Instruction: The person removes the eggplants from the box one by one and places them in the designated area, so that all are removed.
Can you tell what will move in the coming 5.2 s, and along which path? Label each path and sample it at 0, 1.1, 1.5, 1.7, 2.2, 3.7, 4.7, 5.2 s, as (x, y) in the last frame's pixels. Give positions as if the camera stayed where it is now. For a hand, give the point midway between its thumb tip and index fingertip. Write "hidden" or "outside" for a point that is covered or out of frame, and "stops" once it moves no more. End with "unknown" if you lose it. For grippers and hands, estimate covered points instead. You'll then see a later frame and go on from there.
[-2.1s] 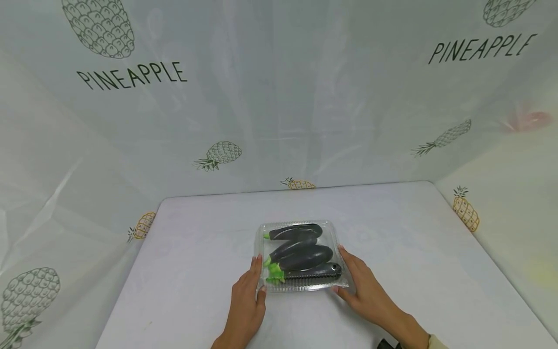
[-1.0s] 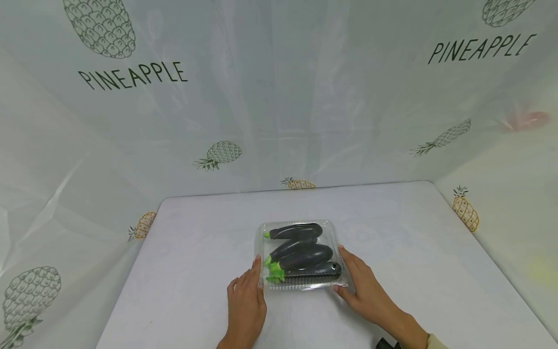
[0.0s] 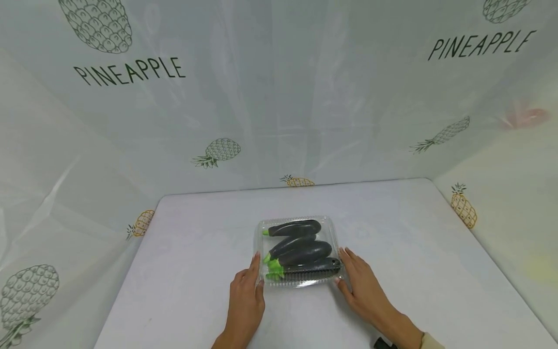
left hand: (260, 272) (261, 274) (260, 274) (257, 272) (258, 266) (257, 259) (257, 270) (258, 270)
right hand: (341, 268) (346, 268) (346, 268) (347, 266) (349, 252) (341, 214) (333, 213) (332, 218)

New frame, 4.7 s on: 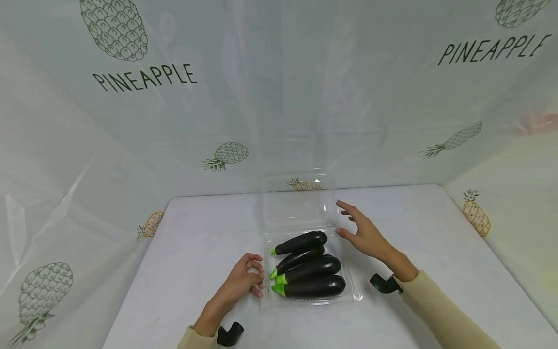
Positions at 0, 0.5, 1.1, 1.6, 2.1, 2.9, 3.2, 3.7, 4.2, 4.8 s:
slender dark purple eggplant: (301, 242) (301, 242) (301, 242) (301, 242) (302, 244) (304, 245) (308, 238) (329, 224) (350, 215) (366, 210)
right hand: (340, 217) (339, 222) (340, 228) (328, 238) (320, 247) (321, 244) (329, 239) (352, 226) (377, 218) (393, 214)

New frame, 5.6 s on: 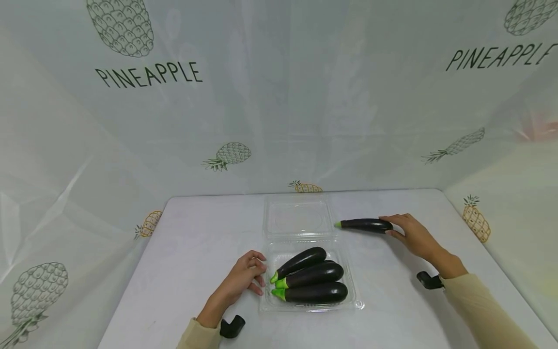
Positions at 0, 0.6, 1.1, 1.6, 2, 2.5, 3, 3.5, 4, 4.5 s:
right hand: (389, 229) (385, 229) (381, 225) (380, 221) (381, 223) (365, 233) (345, 255) (334, 267) (334, 271) (332, 275)

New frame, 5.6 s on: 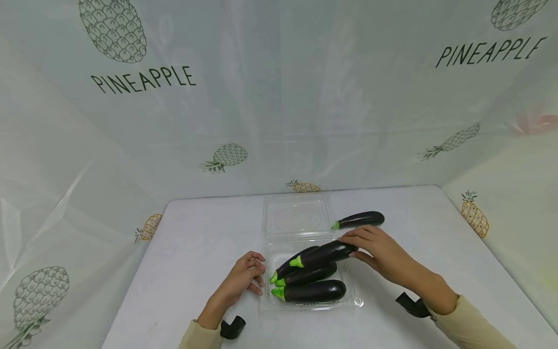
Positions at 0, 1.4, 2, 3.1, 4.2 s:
dark purple eggplant: (327, 253) (370, 234) (379, 231) (376, 240) (370, 234)
right hand: (346, 250) (394, 237) (403, 235) (398, 243) (392, 236)

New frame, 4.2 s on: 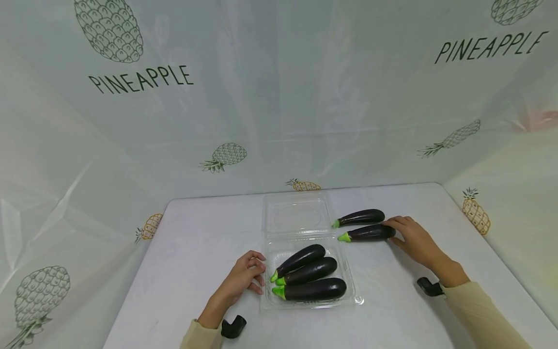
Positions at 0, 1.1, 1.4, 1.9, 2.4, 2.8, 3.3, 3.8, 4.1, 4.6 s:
plump dark purple eggplant: (313, 289) (313, 289) (313, 289) (313, 289) (312, 290) (313, 290) (319, 274) (334, 262) (343, 257) (353, 253)
right hand: (392, 234) (350, 262) (340, 274) (336, 286) (329, 295) (330, 293) (340, 278) (353, 264) (361, 259) (375, 257)

